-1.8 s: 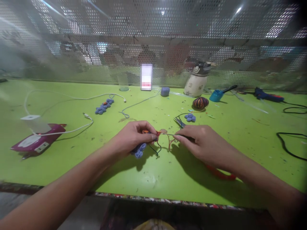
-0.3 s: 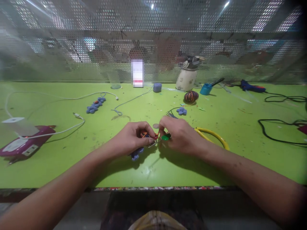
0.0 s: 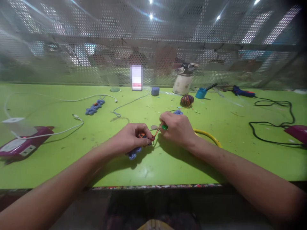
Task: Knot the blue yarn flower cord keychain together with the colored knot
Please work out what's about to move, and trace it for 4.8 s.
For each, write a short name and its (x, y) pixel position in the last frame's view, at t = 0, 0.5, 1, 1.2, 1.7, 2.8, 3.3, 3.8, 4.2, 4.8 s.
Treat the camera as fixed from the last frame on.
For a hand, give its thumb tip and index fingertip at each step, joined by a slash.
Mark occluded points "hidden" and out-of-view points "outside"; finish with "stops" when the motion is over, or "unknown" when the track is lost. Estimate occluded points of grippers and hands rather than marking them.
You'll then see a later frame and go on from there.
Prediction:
blue and multicolored yarn flower keychain with cord: (139, 147) (134, 140) (136, 139) (138, 142) (141, 141) (136, 139) (134, 122) (150, 136) (148, 142) (150, 148)
green-handled crochet hook: (165, 127) (198, 97) (170, 124) (176, 116) (179, 117) (178, 114) (178, 118) (183, 109) (182, 111) (165, 128)
left hand: (154, 142)/(151, 140) (149, 140)/(148, 134) (151, 139)/(152, 129) (152, 146)/(154, 134) (147, 143)/(152, 135) (148, 130)/(147, 132) (134, 122)/(141, 113) (148, 147)/(152, 126) (142, 148)/(144, 141) (150, 150)/(146, 145)
right hand: (164, 125)/(162, 123) (193, 104)/(190, 98) (156, 135)/(161, 134) (166, 124)/(170, 128) (168, 124)/(175, 128) (169, 118)/(177, 126) (171, 123)/(172, 124) (177, 114)/(179, 117) (176, 115)/(177, 119) (157, 133)/(155, 132)

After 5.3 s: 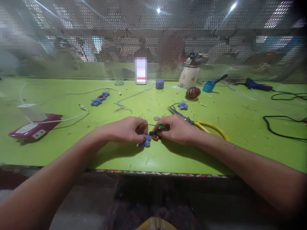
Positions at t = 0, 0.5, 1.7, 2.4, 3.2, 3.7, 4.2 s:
blue and multicolored yarn flower keychain with cord: (149, 139) (148, 141) (147, 142) (146, 141) (145, 143) (144, 144) (144, 139)
green-handled crochet hook: (162, 127) (163, 125) (165, 111) (163, 106) stops
left hand: (143, 139)/(145, 137) (148, 141)/(143, 140) (157, 139)/(152, 133) (153, 138)/(151, 132) (158, 132)/(156, 133) (157, 129)/(155, 134) (157, 122)/(153, 129)
right hand: (160, 133)/(154, 133) (157, 131)/(152, 126) (168, 111)/(163, 107) (161, 120)/(163, 123) (162, 106)/(161, 106) (171, 93)/(173, 92) (157, 116)/(160, 121)

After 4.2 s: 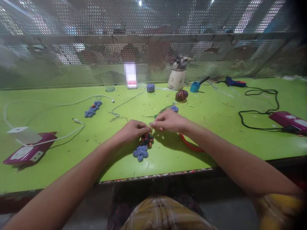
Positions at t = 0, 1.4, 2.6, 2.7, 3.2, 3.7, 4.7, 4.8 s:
blue and multicolored yarn flower keychain with cord: (143, 147) (143, 141) (142, 139) (142, 140) (143, 140) (143, 134) (145, 137) (145, 138)
left hand: (153, 130)/(150, 136) (146, 125)/(145, 129) (145, 122)/(144, 125) (146, 122)/(144, 125) (149, 128)/(145, 130) (147, 121)/(142, 123) (149, 126)/(145, 125) (149, 127)/(146, 125)
right hand: (152, 124)/(156, 129) (152, 124)/(153, 123) (144, 129)/(144, 122) (144, 130)/(143, 122) (147, 130)/(145, 121) (142, 136)/(142, 119) (144, 140)/(142, 122) (146, 138)/(143, 121)

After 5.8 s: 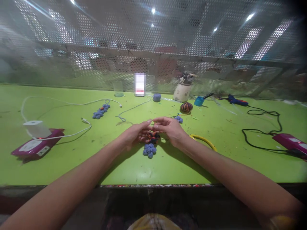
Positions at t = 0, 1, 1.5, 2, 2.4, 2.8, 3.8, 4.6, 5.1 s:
blue and multicolored yarn flower keychain with cord: (151, 144) (150, 151) (149, 151) (148, 154) (147, 154) (146, 155) (148, 153) stops
small blue yarn flower: (178, 119) (178, 119) (178, 119) (178, 119) (178, 119) (178, 119) (181, 118) (184, 115) (159, 131)
left hand: (153, 122)/(157, 131) (159, 142)/(156, 139) (161, 144)/(158, 142) (158, 145)/(155, 144) (156, 146)/(154, 144) (157, 146)/(154, 144) (158, 132)/(154, 143) (156, 134)/(153, 142) (153, 131)/(155, 136)
right hand: (152, 127)/(154, 122) (155, 124)/(156, 119) (158, 115)/(156, 110) (169, 94)/(167, 90) (167, 88)/(166, 83) (165, 84)/(163, 80) (180, 117)/(179, 117) (184, 116)/(182, 114) (161, 131)/(158, 129)

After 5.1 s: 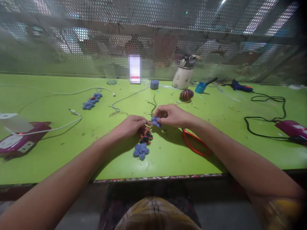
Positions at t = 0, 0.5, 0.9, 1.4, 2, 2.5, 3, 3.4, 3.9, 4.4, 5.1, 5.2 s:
blue and multicolored yarn flower keychain with cord: (143, 144) (144, 144) (144, 144) (142, 143) (145, 149) (142, 150) stops
small blue yarn flower: (156, 121) (153, 122) (152, 124) (151, 124) (148, 123) (142, 128) (143, 127) (141, 128) (141, 128) (143, 128) (139, 122) (139, 122)
left hand: (149, 121)/(152, 126) (150, 118)/(151, 125) (154, 120)/(150, 126) (154, 120)/(151, 124) (149, 119)/(149, 124) (141, 121)/(142, 120) (140, 130)/(138, 131) (140, 149)/(141, 145) (134, 131)/(133, 133) (142, 131)/(142, 126) (139, 123)/(140, 118) (139, 123)/(140, 117)
right hand: (158, 122)/(155, 119) (155, 121)/(153, 119) (151, 121)/(148, 119) (141, 154)/(143, 148) (147, 163)/(139, 156) (146, 164)/(140, 155) (147, 163)/(145, 160) (147, 164)/(146, 161) (151, 142)/(151, 142) (153, 126)/(150, 127) (150, 122)/(145, 121) (149, 122)/(145, 121)

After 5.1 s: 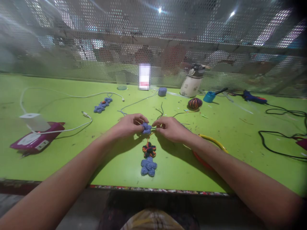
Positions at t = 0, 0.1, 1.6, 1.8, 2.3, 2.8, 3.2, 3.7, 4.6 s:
left hand: (147, 130)/(148, 125) (147, 130)/(148, 124) (149, 134)/(152, 124) (150, 133)/(152, 124) (151, 133)/(153, 123) (153, 133)/(154, 124) (154, 134)/(156, 126) (154, 135)/(156, 127) (151, 132)/(154, 123)
right hand: (157, 129)/(152, 128) (156, 130)/(152, 128) (153, 134)/(149, 121) (153, 134)/(148, 122) (154, 128)/(152, 118) (153, 131)/(150, 123) (151, 127)/(150, 123) (151, 127)/(150, 124) (155, 124)/(153, 119)

